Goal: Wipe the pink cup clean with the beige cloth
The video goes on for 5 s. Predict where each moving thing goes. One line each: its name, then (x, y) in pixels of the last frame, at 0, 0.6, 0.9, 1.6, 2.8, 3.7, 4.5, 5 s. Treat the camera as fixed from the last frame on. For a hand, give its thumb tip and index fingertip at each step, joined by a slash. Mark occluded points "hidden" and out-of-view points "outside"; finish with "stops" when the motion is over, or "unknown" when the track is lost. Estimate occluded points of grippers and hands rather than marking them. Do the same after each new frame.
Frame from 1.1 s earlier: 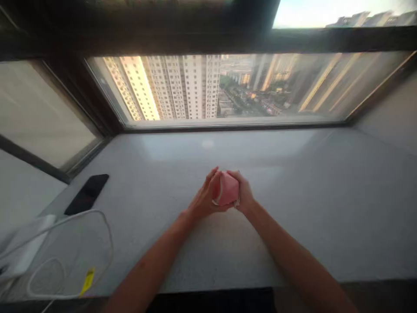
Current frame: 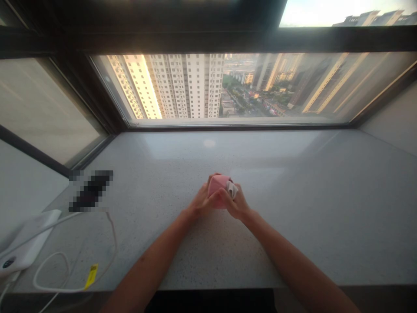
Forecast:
pink cup: (218, 190) (223, 192) (227, 193) (218, 190) (220, 192) (223, 189) (216, 189) (222, 191)
beige cloth: (231, 190) (232, 207) (235, 204) (232, 188) (230, 200) (234, 197) (228, 190) (231, 204)
left hand: (221, 191)/(226, 181) (229, 211)/(220, 171) (231, 208)/(232, 182) (219, 190)/(220, 174) (223, 196)/(222, 176) (228, 203)/(222, 172) (210, 180)/(219, 171) (225, 199)/(222, 174)
right hand: (217, 190)/(225, 199) (228, 170)/(220, 186) (231, 168)/(221, 182) (223, 180)/(222, 190) (228, 175)/(222, 184) (226, 173)/(224, 181) (211, 192)/(218, 197) (228, 174)/(222, 183)

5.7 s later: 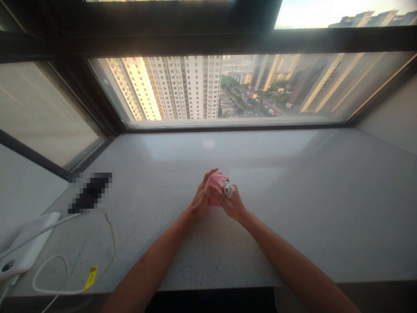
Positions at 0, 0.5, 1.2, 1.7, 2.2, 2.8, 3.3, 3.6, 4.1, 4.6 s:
beige cloth: (228, 190) (229, 205) (234, 187) (230, 205) (229, 191) (227, 191) (226, 192) (234, 186) (231, 188) (229, 188)
left hand: (210, 185)/(217, 171) (223, 199)/(220, 174) (216, 192)/(213, 166) (225, 200)/(220, 173) (213, 185)/(219, 173) (226, 200)/(219, 170) (212, 184)/(220, 173) (214, 191)/(216, 168) (218, 195)/(218, 174) (209, 187)/(215, 169)
right hand: (211, 188)/(221, 198) (230, 172)/(222, 183) (221, 179)/(221, 188) (228, 172)/(223, 182) (212, 189)/(219, 197) unknown

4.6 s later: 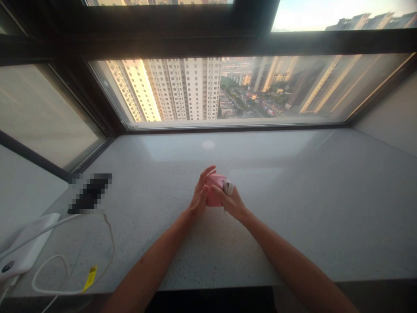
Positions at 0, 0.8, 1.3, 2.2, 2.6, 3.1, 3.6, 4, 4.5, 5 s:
beige cloth: (228, 188) (228, 190) (228, 197) (229, 194) (232, 189) (227, 190) (229, 187) (227, 203) (226, 188) (228, 186)
left hand: (208, 187)/(214, 170) (208, 185)/(216, 172) (215, 192)/(217, 173) (214, 190)/(216, 172) (209, 187)/(211, 166) (208, 184)/(217, 172) (212, 187)/(216, 172) (216, 190)/(217, 171) (208, 184)/(216, 172) (206, 184)/(216, 172)
right hand: (211, 188)/(216, 193) (212, 189)/(217, 195) (222, 177)/(217, 186) (223, 179)/(219, 188) (216, 183)/(218, 189) (210, 188)/(214, 192) (215, 182)/(216, 189) (223, 174)/(217, 186) (211, 183)/(213, 187) (212, 181)/(211, 186)

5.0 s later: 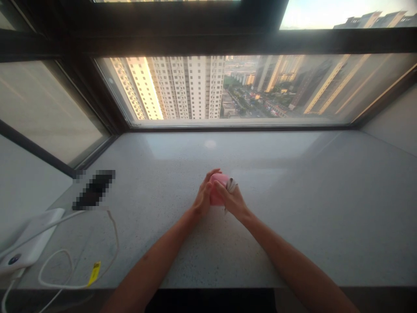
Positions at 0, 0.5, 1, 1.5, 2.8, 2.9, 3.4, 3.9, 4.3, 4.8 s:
beige cloth: (231, 186) (231, 200) (231, 188) (226, 186) (231, 185) (233, 195) (229, 190) (228, 186) (229, 185) (233, 192)
left hand: (210, 184)/(220, 172) (212, 186)/(220, 171) (208, 181)/(219, 172) (204, 177)/(217, 171) (207, 183)/(216, 169) (211, 187)/(217, 171) (205, 182)/(216, 172) (201, 180)/(214, 170) (203, 180)/(214, 169) (207, 181)/(214, 168)
right hand: (215, 181)/(214, 185) (221, 176)/(216, 180) (215, 182)/(213, 181) (208, 192)/(210, 182) (213, 186)/(213, 181) (221, 177)/(215, 179) (214, 185)/(212, 183) (209, 193)/(211, 186) (212, 188)/(212, 182) (217, 180)/(214, 180)

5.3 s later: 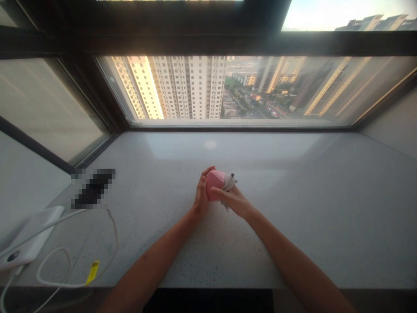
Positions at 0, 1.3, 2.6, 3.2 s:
beige cloth: (229, 185) (229, 184) hidden (269, 163)

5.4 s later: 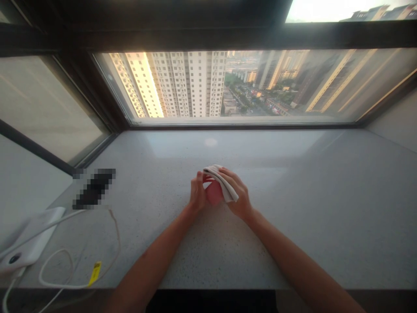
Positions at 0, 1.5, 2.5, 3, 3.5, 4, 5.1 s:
left hand: (203, 172)/(215, 173) (221, 196)/(216, 178) stops

